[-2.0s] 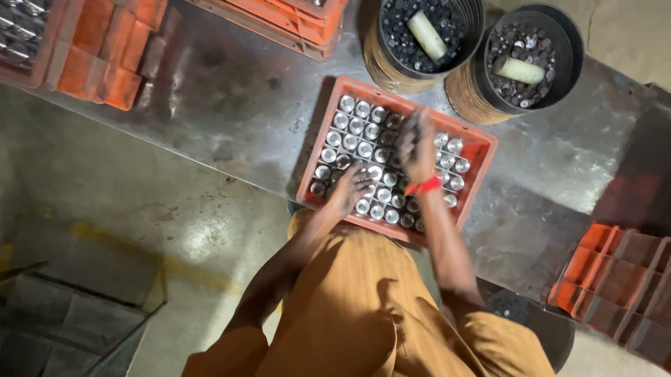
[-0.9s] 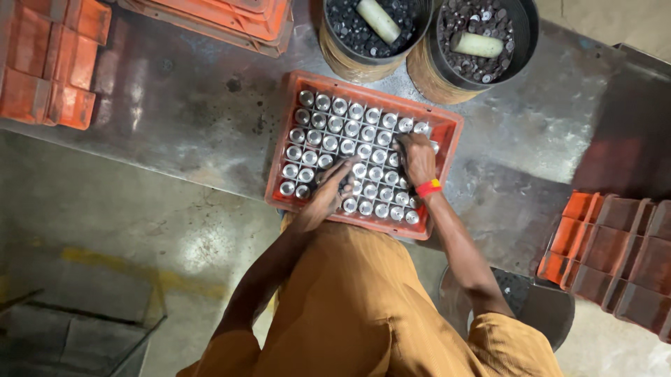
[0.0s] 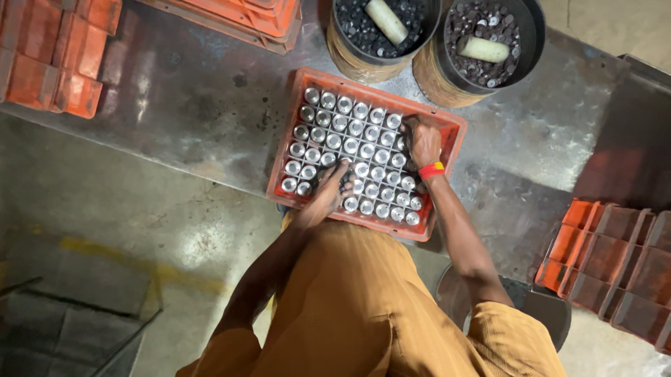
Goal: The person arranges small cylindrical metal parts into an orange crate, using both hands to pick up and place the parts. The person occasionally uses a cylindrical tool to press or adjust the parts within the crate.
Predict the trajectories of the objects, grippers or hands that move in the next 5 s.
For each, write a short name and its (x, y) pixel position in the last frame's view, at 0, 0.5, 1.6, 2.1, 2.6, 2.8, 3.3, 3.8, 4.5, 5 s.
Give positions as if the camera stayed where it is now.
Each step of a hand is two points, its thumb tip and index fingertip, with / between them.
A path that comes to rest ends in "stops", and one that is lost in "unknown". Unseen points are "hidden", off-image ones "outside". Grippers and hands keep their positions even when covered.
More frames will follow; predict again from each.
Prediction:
handful of small black caps: (345, 181) (361, 188) (353, 182) (366, 191) (355, 190) (353, 190) (340, 193) (344, 194) (369, 192) (362, 190)
left hand: (347, 161)/(353, 166) (369, 171)/(370, 174) (356, 165)/(367, 169) (374, 180)/(381, 174) (360, 175)/(364, 178) (360, 173)/(366, 177) (344, 178)/(346, 180) (349, 176)/(351, 179) (378, 183)/(383, 181) (366, 175)/(369, 176)
right hand: (403, 125)/(405, 120) (397, 158)/(396, 156) (419, 152)/(420, 146) (391, 180)/(393, 172) (414, 170)/(414, 160) (415, 168)/(411, 156) (419, 128)/(421, 120) (414, 133)/(419, 124) (395, 188)/(393, 182) (411, 184)/(408, 172)

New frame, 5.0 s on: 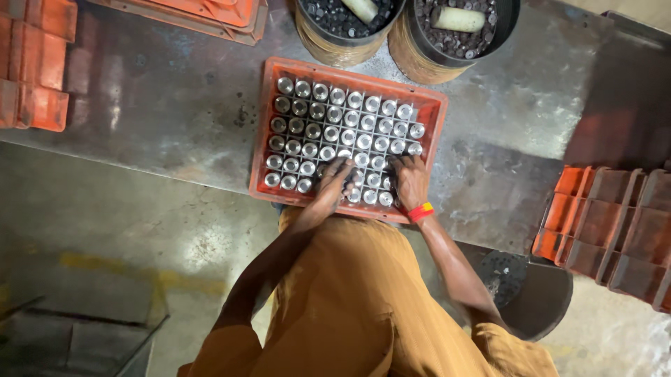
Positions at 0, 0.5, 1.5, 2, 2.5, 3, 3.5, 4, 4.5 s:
handful of small black caps: (347, 178) (355, 187) (354, 189) (372, 196) (353, 190) (372, 197) hidden hidden hidden
left hand: (350, 162)/(353, 163) (358, 173)/(370, 172) (356, 173)/(360, 177) (381, 191)/(386, 190) (363, 171)/(364, 179) (379, 187)/(384, 187) (367, 168)/(374, 174) (345, 67)/(329, 35) unknown
right hand: (396, 168)/(392, 156) (396, 190)/(399, 182) (387, 205)/(390, 199) (382, 203)/(388, 188) (402, 192)/(402, 179) (389, 200)/(391, 190) (392, 201)/(396, 192) (412, 174)/(412, 164) (408, 174)/(404, 165)

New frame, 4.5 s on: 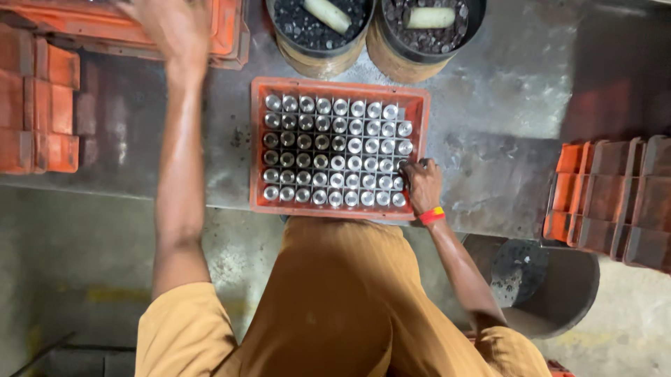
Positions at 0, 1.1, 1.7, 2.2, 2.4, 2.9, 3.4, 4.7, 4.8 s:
handful of small black caps: hidden (311, 39) (364, 37) (333, 173) (343, 181) (335, 183) (343, 183) (344, 132) (352, 82)
right hand: (408, 175)/(403, 167) (292, 41)/(292, 31) (368, 6)/(357, 11) (325, 174)/(330, 171) (371, 156)/(373, 148) (408, 151)/(403, 144) (380, 166)/(379, 161) (354, 108)/(338, 110) (364, 65)/(343, 63)

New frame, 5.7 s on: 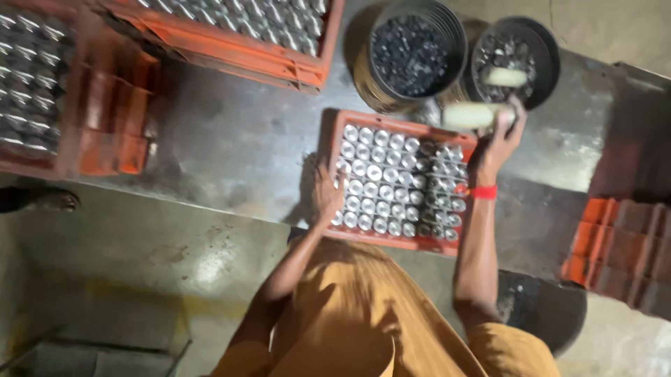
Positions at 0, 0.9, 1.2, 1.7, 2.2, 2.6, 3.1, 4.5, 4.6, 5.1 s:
off-white cylindrical pressing tool: (476, 116) (477, 239) (479, 236) (467, 217) (472, 200) (495, 186) (495, 174) (453, 140) (460, 142) (463, 166)
left hand: (343, 171)/(323, 158) (327, 185)/(308, 177) stops
right hand: (493, 118)/(502, 102) (465, 238)/(491, 228) (460, 239)/(476, 232) (462, 218)/(477, 206) (464, 201)/(480, 188) (478, 188)/(500, 176) (480, 176)/(500, 162) (439, 142)/(455, 122) (443, 143)/(464, 125) (449, 167)/(469, 150)

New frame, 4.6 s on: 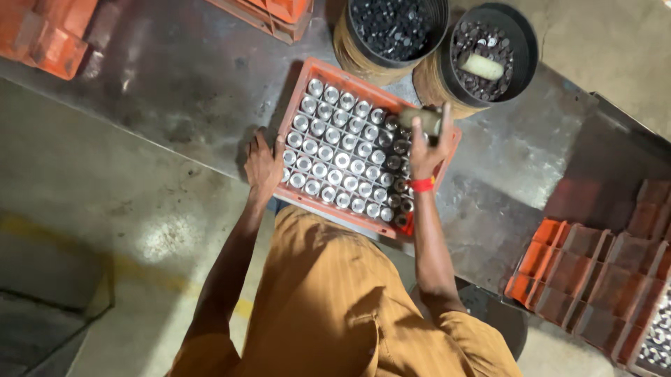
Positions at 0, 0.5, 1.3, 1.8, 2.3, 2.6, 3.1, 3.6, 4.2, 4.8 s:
off-white cylindrical pressing tool: (423, 121) (420, 147) (404, 177) (398, 156) (400, 198) (372, 213) (393, 200) (379, 185) (364, 178) (384, 163)
left hand: (280, 139)/(260, 130) (281, 139)/(263, 129) (282, 139)/(265, 129) (282, 138)/(266, 129) (282, 138)/(264, 131) (281, 139)/(266, 130) (282, 139)/(266, 132) (283, 137)/(269, 129) (285, 140)/(272, 131) (288, 141)/(275, 134)
right hand: (405, 121)/(429, 105) (407, 147)/(430, 132) (390, 178)/(405, 166) (391, 156)/(410, 143) (394, 198)/(409, 189) (366, 213)/(376, 202) (381, 204)/(399, 194) (363, 189)/(378, 175) (347, 186)/(358, 172) (371, 164)/(390, 148)

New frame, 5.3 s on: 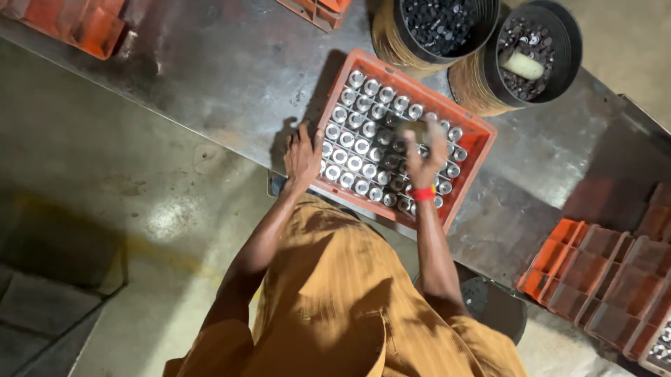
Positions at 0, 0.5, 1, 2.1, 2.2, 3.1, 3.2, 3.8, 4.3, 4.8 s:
off-white cylindrical pressing tool: (418, 132) (419, 115) (418, 103) (404, 79) (381, 100) (392, 128) (389, 132) (384, 147) (373, 170) (375, 183)
right hand: (405, 136)/(422, 121) (410, 117)/(428, 101) (414, 102)/(435, 83) (385, 84)/(406, 62) (375, 97)/(391, 73) (385, 128)/(402, 112) (382, 135)/(399, 118) (377, 153)/(392, 138) (368, 171)/(383, 153) (358, 189)/(371, 175)

